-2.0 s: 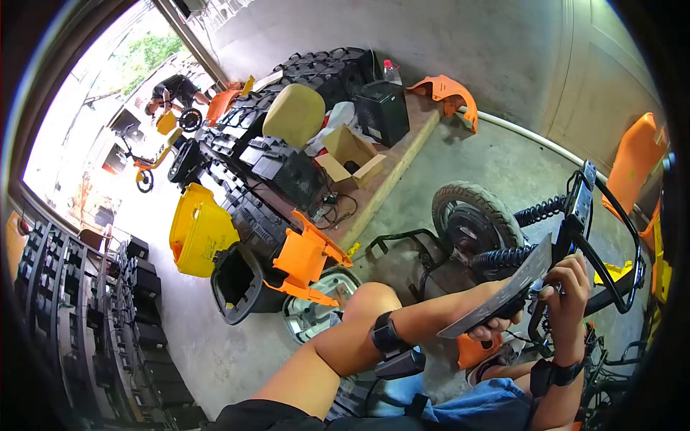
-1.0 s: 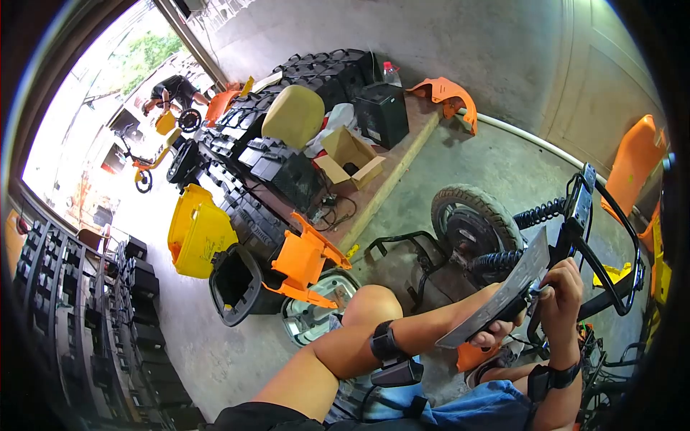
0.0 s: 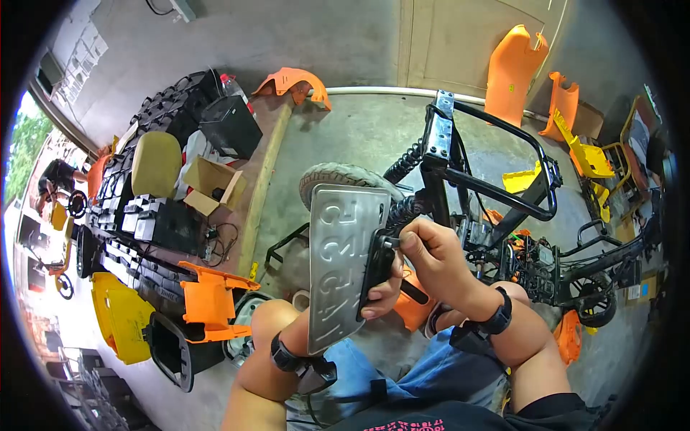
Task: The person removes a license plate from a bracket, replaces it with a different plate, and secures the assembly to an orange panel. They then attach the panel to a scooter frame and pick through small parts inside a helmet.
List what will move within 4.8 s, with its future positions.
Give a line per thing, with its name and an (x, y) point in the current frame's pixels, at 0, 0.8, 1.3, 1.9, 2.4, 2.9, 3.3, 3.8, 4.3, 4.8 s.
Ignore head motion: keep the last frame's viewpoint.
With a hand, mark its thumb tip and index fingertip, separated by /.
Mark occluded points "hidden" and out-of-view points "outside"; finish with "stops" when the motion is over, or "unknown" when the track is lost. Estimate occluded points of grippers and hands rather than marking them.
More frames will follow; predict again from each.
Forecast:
silver license plate with black bracket: (347, 264) (380, 247) (371, 266) (347, 252) (344, 258) (362, 265) (354, 263) (363, 267) (377, 281) (377, 294)
small metal wrench: (412, 240) (429, 236) (421, 244) (403, 242) (422, 241) (432, 238) (428, 238) (429, 238) (426, 244) (427, 252)
left hand: (342, 255)/(400, 274) (379, 246)/(405, 267) (386, 256)/(397, 281) (358, 246)/(396, 263) (335, 252)/(397, 262) (363, 258)/(406, 269) (343, 256)/(400, 262) (369, 256)/(405, 270) (383, 243)/(403, 280) (384, 253)/(390, 298)
right hand: (399, 238)/(398, 247) (415, 237)/(429, 227) (404, 248)/(425, 230) (397, 239)/(396, 254) (405, 238)/(420, 228) (415, 249)/(431, 229) (410, 248)/(427, 226) (418, 254)/(431, 226) (420, 258)/(430, 233) (422, 262)/(427, 240)

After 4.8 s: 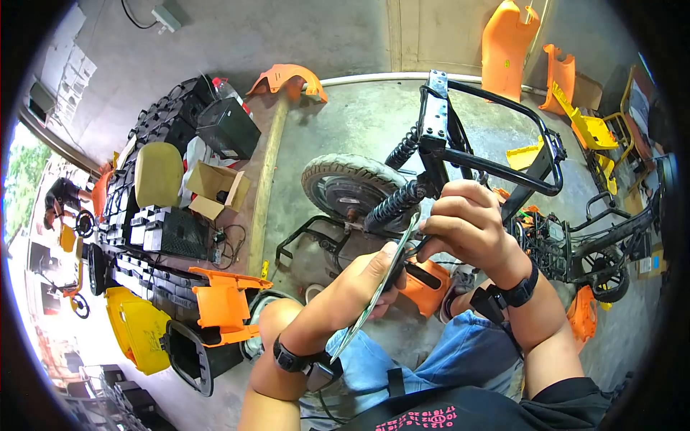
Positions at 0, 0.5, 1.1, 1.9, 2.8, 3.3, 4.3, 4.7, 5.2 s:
silver license plate with black bracket: (383, 283) (365, 274) (350, 259) (361, 257) (381, 265) (359, 253) (352, 251) (354, 251) (362, 266)
small metal wrench: (430, 237) (426, 230) (420, 229) (429, 222) (435, 223) (422, 229) (417, 236) (416, 235) (423, 228)
left hand: (386, 241)/(397, 287) (372, 249)/(404, 284) (344, 246)/(408, 265) (369, 243)/(406, 266) (394, 249)/(403, 270) (341, 243)/(400, 262) (347, 249)/(401, 262) (363, 279)/(396, 267) (384, 264)/(411, 258)
right hand: (426, 248)/(429, 224) (408, 249)/(418, 220) (403, 234)/(412, 220) (416, 235)/(432, 212) (422, 246)/(430, 218) (405, 239)/(415, 219) (408, 232)/(412, 242) (406, 232)/(412, 247) (415, 220)/(419, 233)

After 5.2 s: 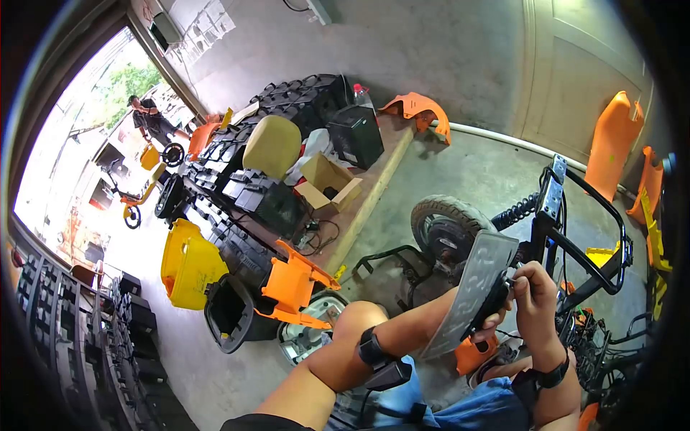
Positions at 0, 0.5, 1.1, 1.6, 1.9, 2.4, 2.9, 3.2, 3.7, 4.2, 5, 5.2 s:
silver license plate with black bracket: (475, 293) (471, 288) (474, 283) (475, 296) (479, 302) (474, 298) (469, 297) (469, 299) (469, 295) (463, 293) (464, 274) (467, 275)
small metal wrench: (521, 282) (527, 282) (526, 287) (529, 289) (527, 291) (521, 289) (523, 292) (525, 287) (529, 286) (516, 290) (507, 282) (508, 280)
left hand: (495, 296)/(510, 300) (483, 278)/(509, 303) (478, 274)/(508, 291) (496, 285)/(506, 305) (499, 293)/(500, 315) (493, 291)/(497, 313) (486, 290)/(499, 320) (482, 286)/(497, 318) (470, 278)/(500, 305) (463, 276)/(498, 299) (460, 260)/(497, 291) (474, 270)/(503, 295)
right hand: (519, 274)/(514, 286) (516, 277)/(525, 272) (518, 292)/(535, 277) (520, 295)/(534, 281) (518, 298)/(531, 281) (512, 298)/(527, 278) (510, 305)/(527, 279) (513, 300)/(526, 279) (512, 296)/(525, 279) (504, 293)/(515, 281) (502, 277)/(503, 275) (506, 275)/(506, 274)

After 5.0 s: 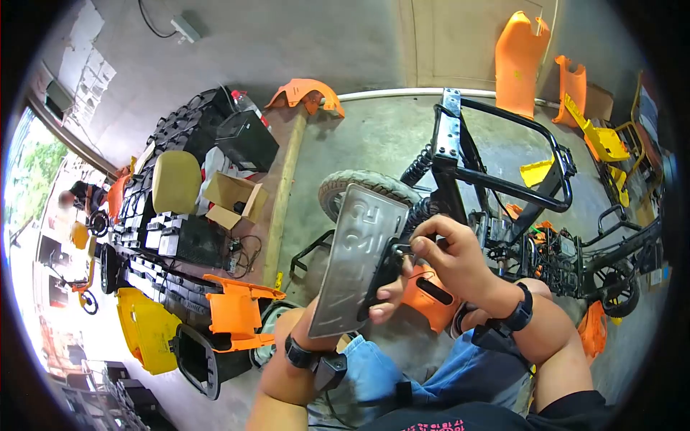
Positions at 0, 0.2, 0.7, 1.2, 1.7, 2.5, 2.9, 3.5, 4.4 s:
silver license plate with black bracket: (358, 260) (359, 260) (352, 261) (370, 246) (386, 251) (360, 269) (362, 267) (363, 268) (370, 281)
small metal wrench: (420, 247) (420, 244) (417, 241) (431, 235) (435, 231) (429, 247) (430, 248) (437, 249) (440, 245)
left hand: (347, 246)/(407, 264) (361, 255)/(417, 265) (347, 245)/(406, 253) (380, 245)/(428, 252) (380, 236)/(427, 246) (361, 254)/(410, 267) (361, 250)/(414, 267) (365, 261)/(414, 273) (380, 271)/(410, 274)
right hand: (411, 244)/(414, 240) (414, 240)/(417, 238) (412, 238)/(407, 244) (431, 225)/(421, 231) (429, 224)/(421, 229) (417, 252)/(429, 234) (422, 253)/(435, 233) (426, 257)/(439, 235) (423, 266)/(433, 236)

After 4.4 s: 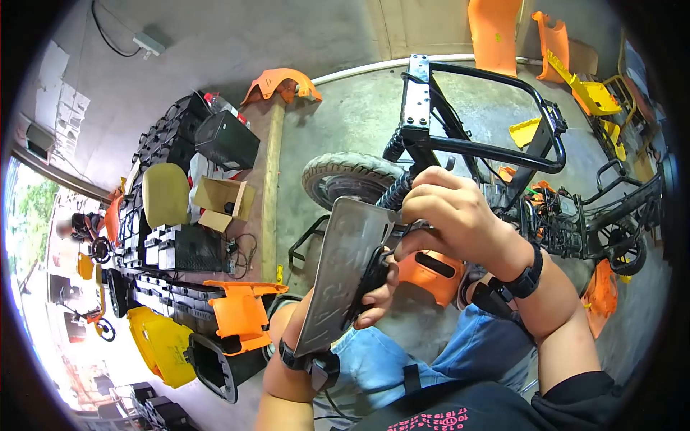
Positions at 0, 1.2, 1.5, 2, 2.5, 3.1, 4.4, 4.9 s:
silver license plate with black bracket: (347, 273) (354, 277) (348, 280) (326, 280) (318, 272) (325, 266) (329, 271) (345, 274)
small metal wrench: (416, 226) (423, 222) (423, 230) (410, 228) (395, 239) (392, 234) (411, 228) (420, 231)
left hand: (355, 261)/(390, 260) (350, 264)/(409, 270) (360, 258)/(400, 290) (336, 255)/(384, 283) (324, 253)/(374, 277) (325, 260)/(381, 265) (337, 264)/(383, 266) (356, 262)/(397, 275)
right hand: (401, 251)/(405, 218) (409, 243)/(425, 208) (413, 252)/(426, 216) (390, 255)/(411, 217) (380, 242)/(401, 225) (380, 233)/(397, 231) (396, 247)/(414, 215) (407, 246)/(422, 219)

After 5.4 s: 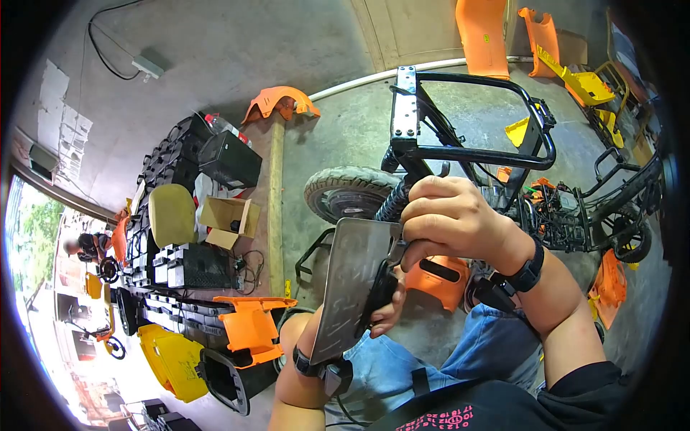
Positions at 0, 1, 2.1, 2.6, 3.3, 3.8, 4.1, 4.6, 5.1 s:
silver license plate with black bracket: (354, 287) (321, 282) (331, 264) (346, 263) (349, 275) (323, 266) (323, 263) (338, 266) (359, 258)
small metal wrench: (411, 237) (391, 248) (407, 221) (415, 223) (410, 230) (391, 234) (394, 230) (410, 233) (419, 231)
left hand: (363, 277)/(398, 293) (330, 266)/(374, 288) (347, 257)/(391, 279) (351, 257)/(391, 279) (359, 274)/(394, 283) (335, 268)/(381, 275) (336, 260)/(382, 272) (343, 264)/(390, 279) (370, 254)/(398, 265)
right hand: (409, 262)/(414, 233) (377, 247)/(392, 236) (393, 238)/(413, 208) (403, 241)/(423, 212) (402, 252)/(414, 218) (379, 234)/(392, 231) (383, 227)/(393, 225) (397, 245)/(412, 217) (397, 242)/(421, 208)

